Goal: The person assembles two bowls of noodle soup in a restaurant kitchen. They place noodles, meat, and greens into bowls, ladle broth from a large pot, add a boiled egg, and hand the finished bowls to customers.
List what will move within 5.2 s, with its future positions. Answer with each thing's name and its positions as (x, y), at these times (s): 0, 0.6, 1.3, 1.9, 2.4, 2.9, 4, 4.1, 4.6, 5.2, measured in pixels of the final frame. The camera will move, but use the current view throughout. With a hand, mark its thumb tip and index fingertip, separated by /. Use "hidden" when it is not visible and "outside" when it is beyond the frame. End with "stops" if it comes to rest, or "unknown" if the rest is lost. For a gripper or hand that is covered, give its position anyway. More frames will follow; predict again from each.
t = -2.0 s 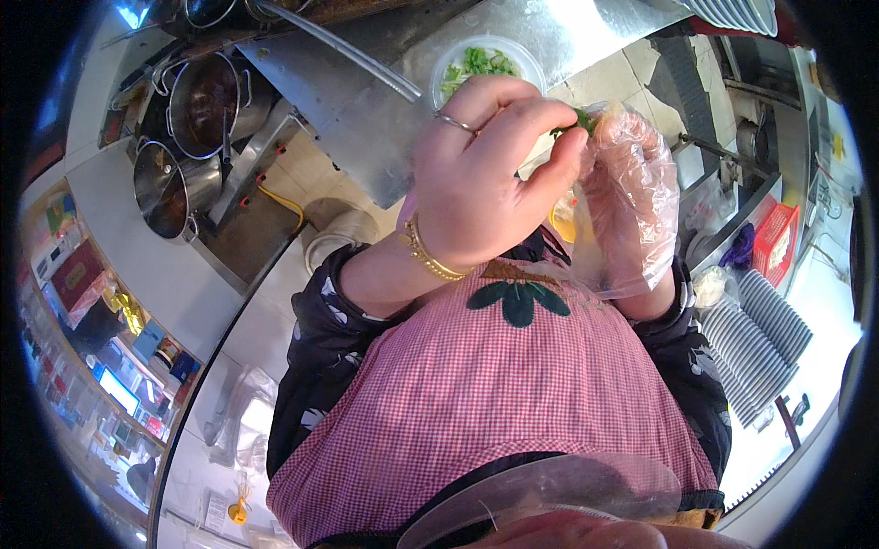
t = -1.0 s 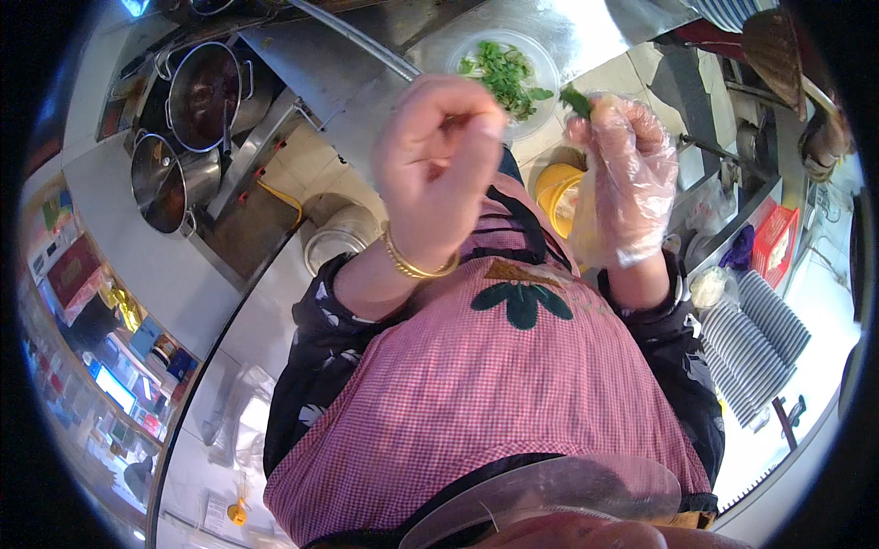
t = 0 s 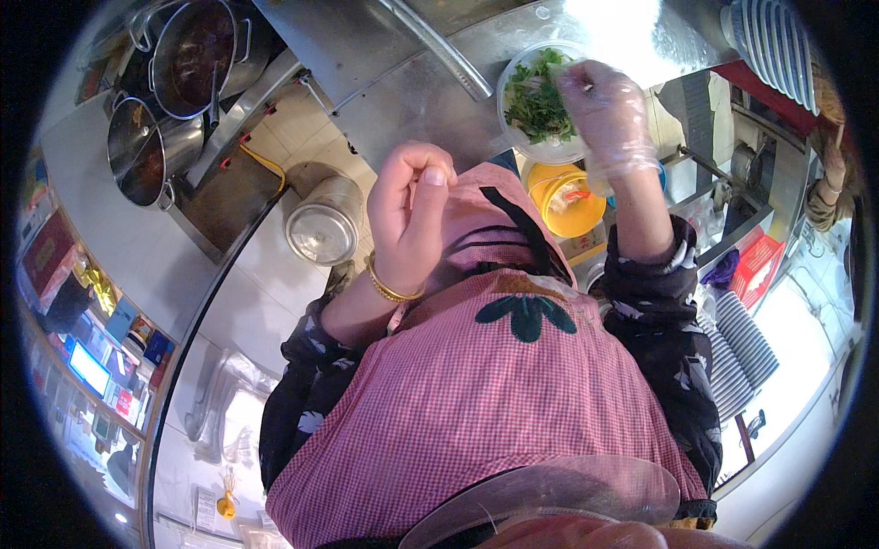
clear plastic takeaway bowl: (544, 100) (544, 100) (544, 100) (544, 100) (544, 100) (510, 91) (352, 143) (352, 122) (356, 50) outside
long-handled metal ladle: (429, 34) (429, 34) (429, 34) (429, 34) outside hidden hidden hidden hidden hidden
sprig of leafy greens: (556, 85) (633, 132) hidden hidden hidden hidden hidden hidden hidden hidden
left hand: (437, 170)/(446, 174) (540, 191)/(535, 191) (614, 255)/(624, 246) (501, 110)/(486, 109) (502, 89)/(506, 96) (499, 141)/(511, 133) (356, 191)/(341, 165) (359, 176)/(347, 159) (334, 120)/(334, 100) outside
right hand: (561, 75)/(571, 72) (654, 141)/(642, 144) (615, 253)/(618, 246) (626, 177)/(635, 154) (375, 27)/outside unknown

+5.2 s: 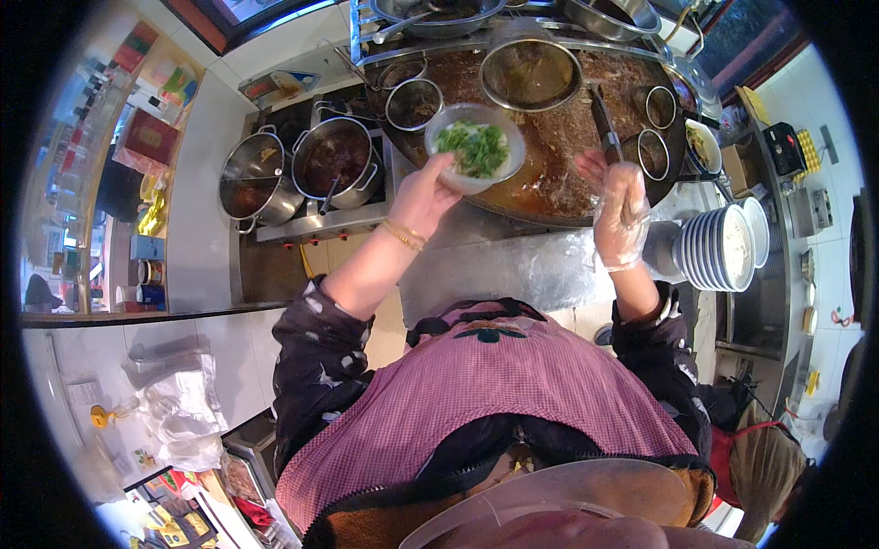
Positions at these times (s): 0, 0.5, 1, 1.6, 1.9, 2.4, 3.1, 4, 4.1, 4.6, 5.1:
clear plastic takeaway bowl: (474, 147) (535, 119) (535, 97) (536, 85) (530, 86) (486, 125) (467, 79) (465, 73) (452, 96) (407, 215) (389, 226)
wire strainer basket with brown wooden handle: (530, 75) (546, 45) (565, 28) (587, 10) outside (527, 8) outside outside outside (486, 98) (448, 138)
left hand: (444, 155)/(452, 160) (502, 109)/(509, 123) (483, 92)/(500, 103) (470, 83)/(500, 91) (467, 89)/(492, 94) (436, 143)/(458, 137) (406, 96)/(438, 92) (410, 91)/(437, 90) (401, 122)/(426, 116) (378, 251)/(390, 227) (369, 266)/(380, 236)
right hand: (617, 174)/(601, 172) (605, 217)/(600, 212) (625, 246)/(634, 187) (633, 231)/(648, 169) (633, 232)/(643, 164) (674, 131)/(658, 129) (604, 216)/(600, 142) (630, 157)/(620, 118) (647, 136)/(634, 128) (564, 93)/(565, 100) (450, 111)/(461, 92)

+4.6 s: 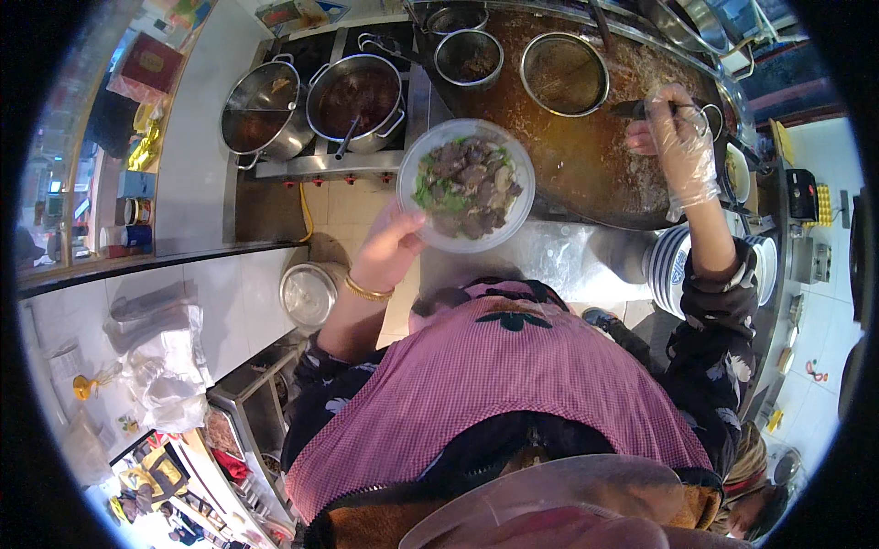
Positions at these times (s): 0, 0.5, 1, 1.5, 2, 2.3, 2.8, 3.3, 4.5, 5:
clear plastic takeaway bowl: (466, 185) (448, 198) (429, 213) (451, 224) (479, 243) (475, 244) (475, 244) (475, 244) (474, 241) (486, 246)
wire strainer basket with brown wooden handle: (564, 74) (520, 107) (490, 133) (495, 107) (495, 107) (495, 107) (493, 79) (478, 61) stops
wire strainer basket with black handle: (468, 58) (468, 58) (468, 58) (468, 58) (486, 36) (522, 50) (561, 80) (558, 101) (548, 122) (560, 115)
left hand: (417, 217)/(429, 189) (407, 234)/(420, 199) (402, 254)/(411, 206) (425, 259)/(429, 226) (457, 268)/(457, 245) (447, 241)/(432, 214) (454, 96)/(447, 92) (423, 60)/(409, 50) (444, 278)/(454, 265) (451, 274)/(461, 262)
right hand: (652, 97)/(646, 102) (529, 78)/(541, 60) (444, 105)/(447, 88) (422, 70)/(426, 46) (425, 35)/(433, 26) (539, 28)/(542, 42) (577, 114)/(579, 112) (572, 155)/(575, 156) (577, 157)/(576, 161) (576, 161)/(581, 162)

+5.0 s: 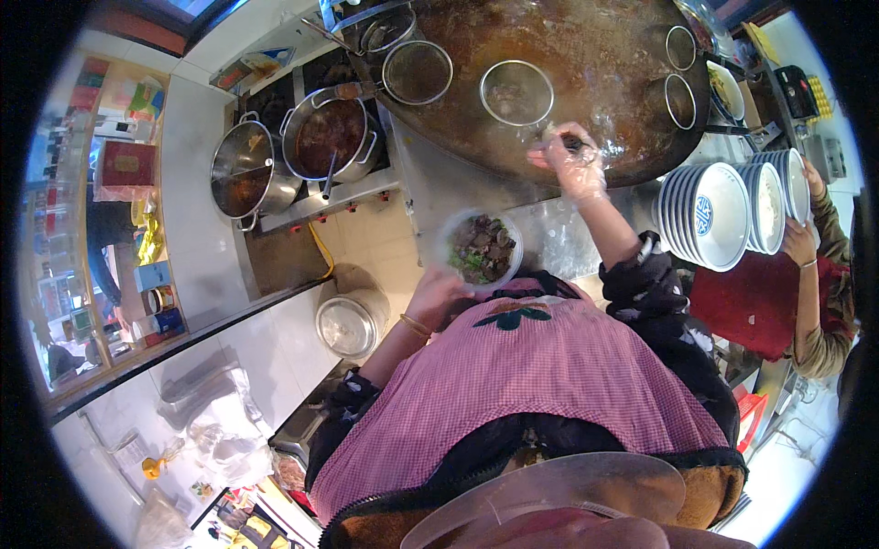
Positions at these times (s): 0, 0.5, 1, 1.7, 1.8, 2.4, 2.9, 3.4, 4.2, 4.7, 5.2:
clear plastic takeaway bowl: (481, 248) (472, 246) (443, 205) (462, 200) (466, 200) (462, 198) (453, 217) (509, 157) (544, 116) (540, 122) (512, 194)
wire strainer basket with black handle: (516, 93) (526, 104) (523, 101) (533, 106) (525, 103) (518, 104) (552, 80) (586, 42) (555, 21) (544, 24) (547, 36)
left hand: (460, 281)/(467, 266) (452, 286)/(454, 280) (411, 249)/(416, 228) (422, 244)/(428, 202) (425, 246)/(429, 200) (425, 245)/(429, 201) (415, 254)/(421, 224) (462, 187)/(467, 172) (496, 136)/(503, 131) (491, 139)/(502, 131) (470, 220)/(476, 207)
right hand: (548, 136)/(553, 134) (564, 147)/(566, 152) (561, 141)/(564, 145) (573, 156)/(573, 160) (564, 144)/(565, 149) (549, 140)/(549, 147) (631, 179)/(625, 177) (676, 194)/(651, 175) (667, 185)/(654, 167) (669, 180)/(642, 160) (666, 192)/(629, 163)

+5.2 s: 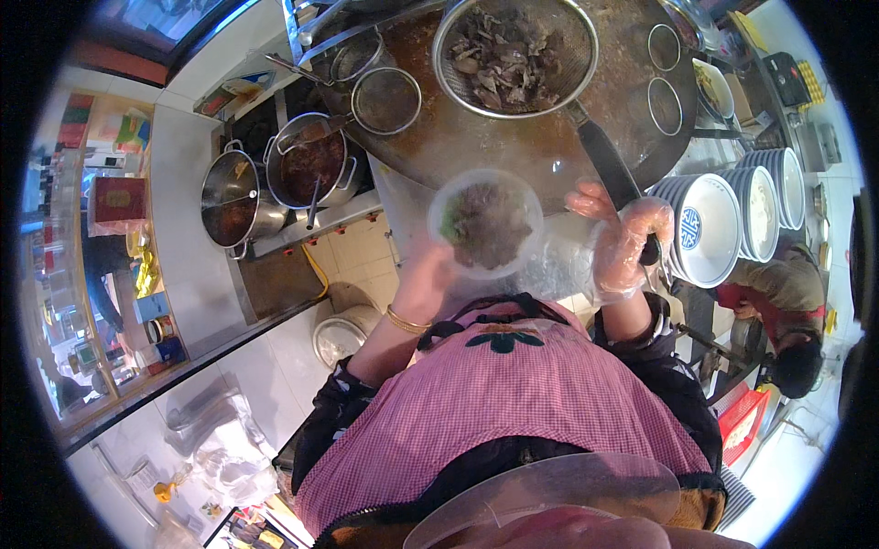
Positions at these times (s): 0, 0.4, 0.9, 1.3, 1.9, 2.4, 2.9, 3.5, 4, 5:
clear plastic takeaway bowl: (486, 224) (492, 249) (463, 253) stops
wire strainer basket with black handle: (515, 54) (519, 87) (507, 95) (498, 113) (494, 117) (500, 120) (449, 116) (448, 128) (464, 127) (478, 130)
left hand: (445, 251)/(452, 237) (468, 269)/(466, 249) (560, 190)/(578, 199) (542, 206)/(556, 213) (545, 217)/(555, 217) (556, 219)/(563, 221) (482, 196)/(491, 201) (463, 204)/(471, 207) (487, 232)/(495, 229) (495, 237)/(505, 231)
right hand: (642, 222)/(604, 189) (610, 227)/(602, 223) (554, 229)/(560, 231) (550, 248)/(551, 234) (528, 148)/(513, 131) (504, 118)/(502, 112) (552, 183)/(545, 172) (568, 204)/(559, 187) (479, 148)/(475, 132) (460, 128)/(455, 119)

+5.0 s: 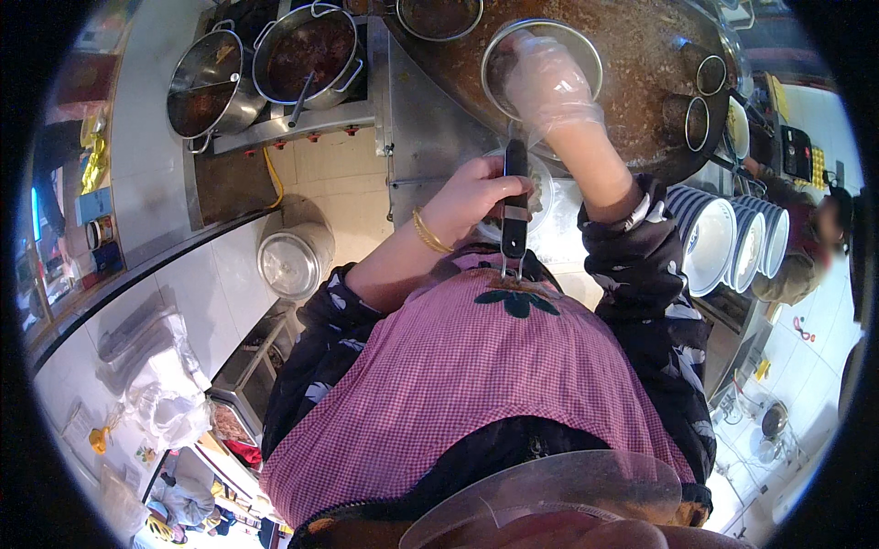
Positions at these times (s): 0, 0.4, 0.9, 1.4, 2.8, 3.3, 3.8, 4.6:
clear plastic takeaway bowl: (529, 195) (529, 195) (529, 195) (529, 195) (529, 195) (509, 194) (511, 196) (574, 154)
wire strainer basket with black handle: (538, 69) (492, 65) (476, 69) (488, 78) (492, 53) stops
long-handled metal ladle: hidden hidden hidden hidden hidden outside outside (643, 125)
left hand: (523, 183)/(530, 179) (485, 165)/(489, 171) (458, 164)/(463, 172) (478, 176)/(484, 184) (403, 76)/(412, 105) (464, 220)/(464, 214) (449, 216)/(449, 217) (448, 137)/(447, 134)
right hand: (519, 59)/(514, 49) (541, 155)/(539, 144) (537, 155)/(538, 148) (499, 92)/(505, 91) (613, 132)/(609, 127) outside outside (630, 196)/(636, 181)

